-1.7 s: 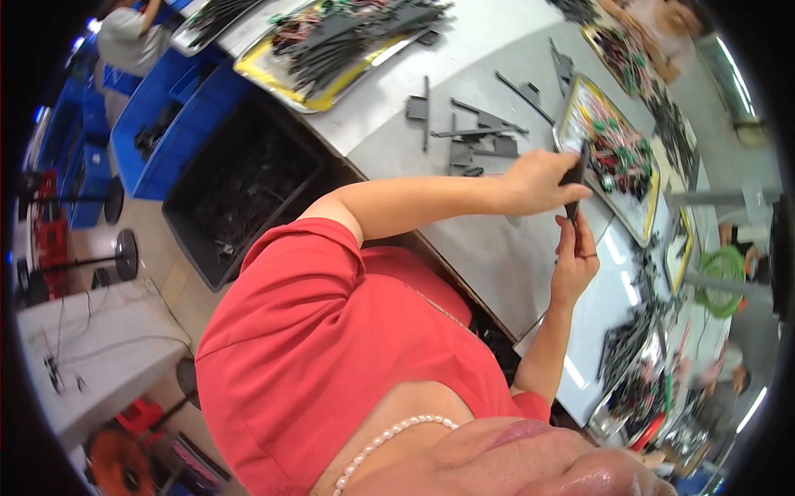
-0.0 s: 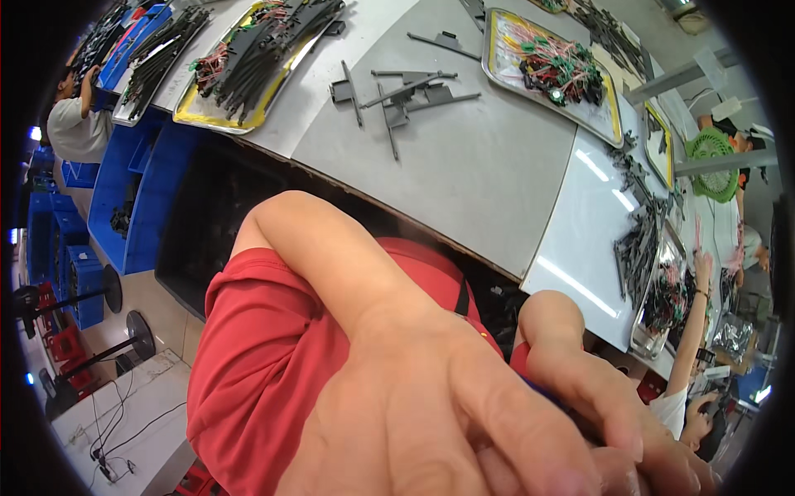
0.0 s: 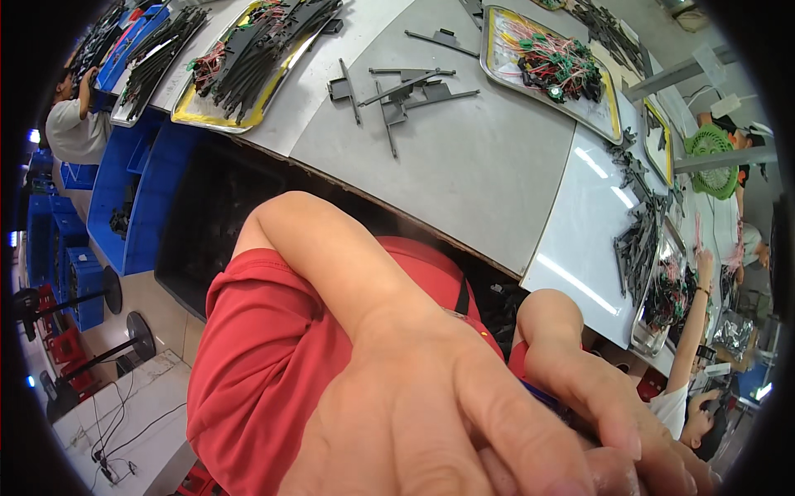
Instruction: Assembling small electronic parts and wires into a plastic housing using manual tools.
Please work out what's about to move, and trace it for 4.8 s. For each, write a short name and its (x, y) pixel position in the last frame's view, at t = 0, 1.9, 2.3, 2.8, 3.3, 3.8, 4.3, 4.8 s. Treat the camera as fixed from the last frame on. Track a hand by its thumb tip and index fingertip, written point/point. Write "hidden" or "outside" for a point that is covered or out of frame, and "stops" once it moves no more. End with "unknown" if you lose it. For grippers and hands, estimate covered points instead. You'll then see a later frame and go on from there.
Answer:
dark gray plastic housing with long thin arms: (400, 89) (400, 89) (400, 89) (400, 89) (400, 89) (400, 89) (406, 83) (499, 110)
small blue-handled screwdriver: (538, 393) hidden hidden hidden (450, 446) (551, 261) (532, 179) (630, 128)
left hand: outside outside outside outside (452, 446)/(454, 467) (399, 200)/(426, 200) (413, 83)/(409, 76) (499, 101)/(494, 106)

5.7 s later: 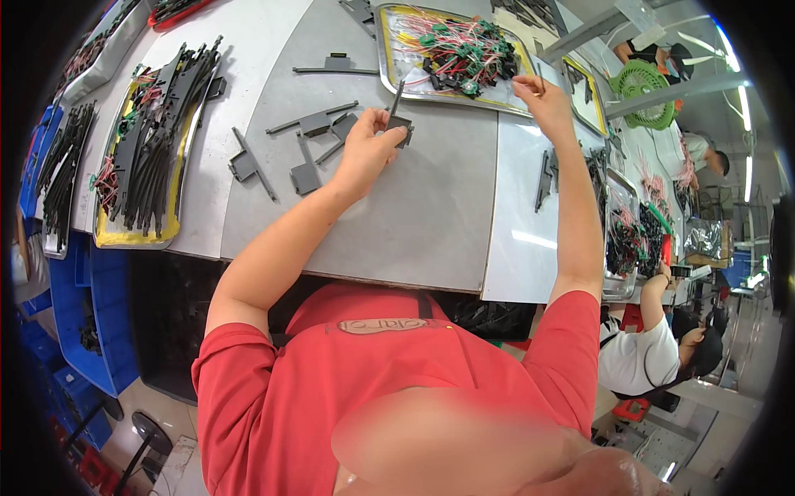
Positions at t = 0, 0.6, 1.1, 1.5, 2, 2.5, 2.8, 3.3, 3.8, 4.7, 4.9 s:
dark gray plastic housing with long thin arms: (397, 128) (403, 127) (367, 112) (369, 112) (371, 112) (362, 97) (371, 99) (369, 101) (380, 46) (406, 45) (428, 83)
small blue-handled screwdriver: (540, 82) (523, 99) (505, 119) (486, 139) (504, 126) (466, 55) (477, 58) (468, 47) (472, 44) (502, 59) (508, 84)
red and white wire harness with circuit board and green speaker: hidden hidden (453, 28) (431, 124) (441, 156) (446, 145) (447, 139) (449, 127) (443, 129) (441, 122) (448, 126)
left hand: (406, 126)/(396, 123) (415, 123)/(413, 121) (366, 90)/(376, 91) (364, 90)/(377, 99) (376, 96)/(375, 95) (377, 94)/(367, 86) (384, 101)/(375, 91) (381, 103)/(375, 93) (411, 49)/(400, 42) (427, 53)/(412, 26) (458, 95)/(450, 80)
right hand: (515, 84)/(518, 77) (457, 47)/(470, 31) (440, 19)/(454, 8) (447, 141)/(459, 120) (472, 127)/(475, 125) (435, 57)/(440, 56) (449, 56)/(451, 58) (454, 46)/(444, 39) (448, 45)/(443, 42) (471, 42)/(467, 43) (477, 59)/(472, 59)

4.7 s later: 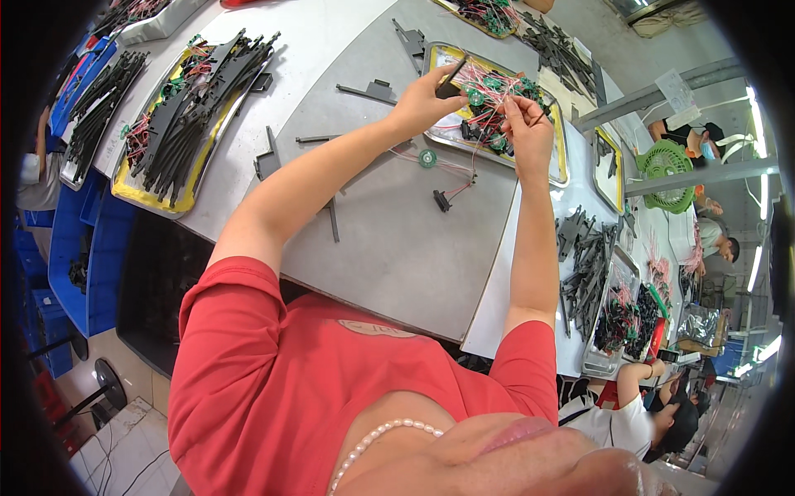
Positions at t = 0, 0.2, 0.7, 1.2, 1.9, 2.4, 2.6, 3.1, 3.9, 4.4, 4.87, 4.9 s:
dark gray plastic housing with long thin arms: (447, 88) (459, 131) (428, 190) (457, 185) (450, 240) (446, 244) (442, 244) (448, 244) (454, 225) stops
small blue-handled screwdriver: (534, 122) (534, 148) (553, 210) (532, 245) (521, 237) (522, 243) (519, 246) (518, 243) (518, 238) (512, 237) stops
red and white wire harness with circuit board and green speaker: (463, 171) (468, 177) (436, 227) (411, 256) (377, 259) (376, 259) (372, 260) (375, 260) (381, 224) stops
left hand: (465, 101)/(457, 70) (484, 149)/(481, 132) (440, 212)/(434, 195) (484, 164)/(494, 166) (484, 216)/(490, 230) (488, 233)/(486, 238) (483, 229)/(484, 239) (484, 226)/(482, 230) (479, 220)/(480, 222) stops
right hand: (508, 99)/(505, 99) (510, 117)/(505, 117) (530, 176)/(528, 166) (500, 224)/(500, 214) (494, 219)/(497, 212) (498, 222)/(496, 216) (494, 226)/(491, 221) (495, 224)/(494, 216) (491, 216)/(491, 209) stops

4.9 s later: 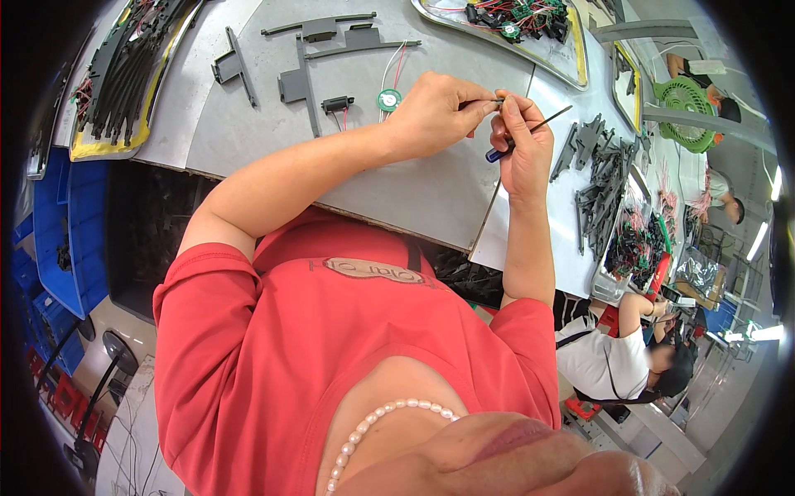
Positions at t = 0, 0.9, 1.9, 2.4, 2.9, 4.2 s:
red and white wire harness with circuit board and green speaker: (371, 118) (368, 163) (373, 121) (365, 168) stops
left hand: (492, 106)/(495, 105) (490, 106)/(491, 114) (485, 107)/(483, 115) (489, 104)/(488, 107) (491, 110)/(492, 110) (490, 110)/(492, 114)
right hand: (510, 101)/(499, 95) (506, 106)/(500, 95) (495, 112)/(496, 95) (502, 108)/(504, 96) (504, 106)/(505, 105) (511, 102)/(501, 98)

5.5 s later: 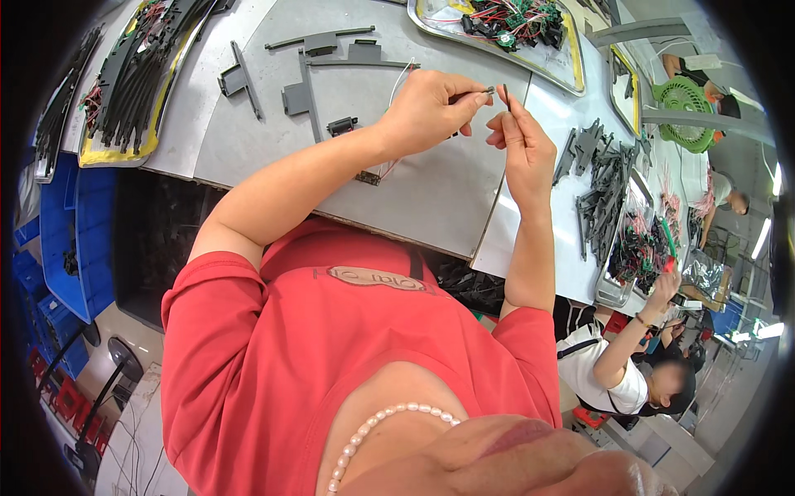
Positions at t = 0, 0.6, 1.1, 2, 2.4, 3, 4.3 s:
dark gray plastic housing with long thin arms: (451, 122) (445, 126) (450, 131) (446, 124) (445, 125) (450, 114) (487, 123)
small blue-handled screwdriver: (509, 109) hidden hidden (504, 121) (503, 122) (517, 157) (527, 136)
red and white wire harness with circuit board and green speaker: (369, 174) (369, 175) (371, 172) (373, 173) (373, 173) (375, 173) (411, 169)
left hand: (485, 97)/(488, 100) (477, 97)/(481, 107) (485, 115)/(488, 108) (482, 96)/(484, 96) (483, 99)/(484, 97) (484, 104)/(484, 99) (475, 133)/(499, 122)
right hand: (508, 116)/(501, 88) (503, 123)/(493, 86) (509, 105)/(502, 86) (502, 124)/(493, 97) (501, 125)/(491, 98) (512, 120)/(501, 99) (506, 117)/(499, 107)

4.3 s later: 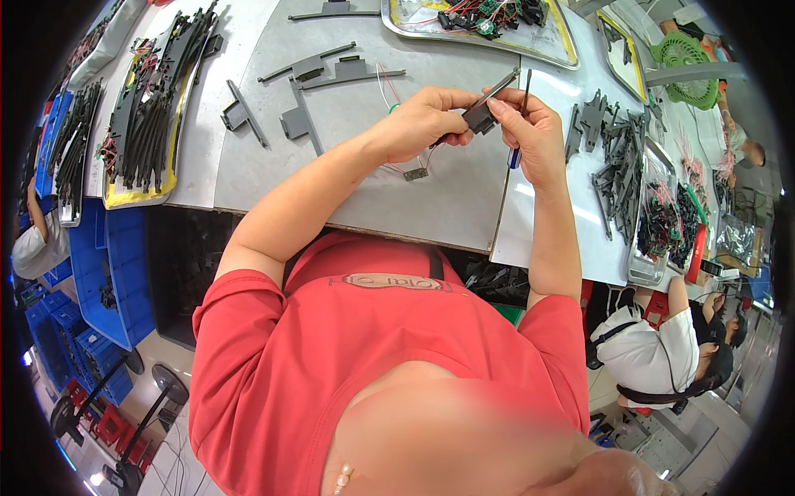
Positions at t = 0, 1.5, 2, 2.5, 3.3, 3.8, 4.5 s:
dark gray plastic housing with long thin arms: (479, 114) (453, 108) (493, 60) (496, 71) (467, 81) (484, 76) (479, 71)
small blue-handled screwdriver: (522, 119) (522, 117) (555, 103) (542, 120) (523, 122) (536, 121) (532, 121)
red and white wire harness with circuit board and green speaker: (414, 171) (405, 165) (443, 118) (437, 143) (449, 170) (430, 168) (407, 157)
left hand: (469, 126)/(492, 110) (452, 113)/(474, 90) (375, 87)/(380, 82) (419, 74)/(416, 77) (410, 94)/(400, 105) (425, 67)/(449, 82) (459, 45)/(482, 43)
right hand: (496, 104)/(488, 96) (496, 105)/(499, 93) (526, 89)/(521, 84) (533, 96)/(517, 86) (507, 103)/(492, 93) (523, 98)/(506, 90) (516, 91)/(495, 95)

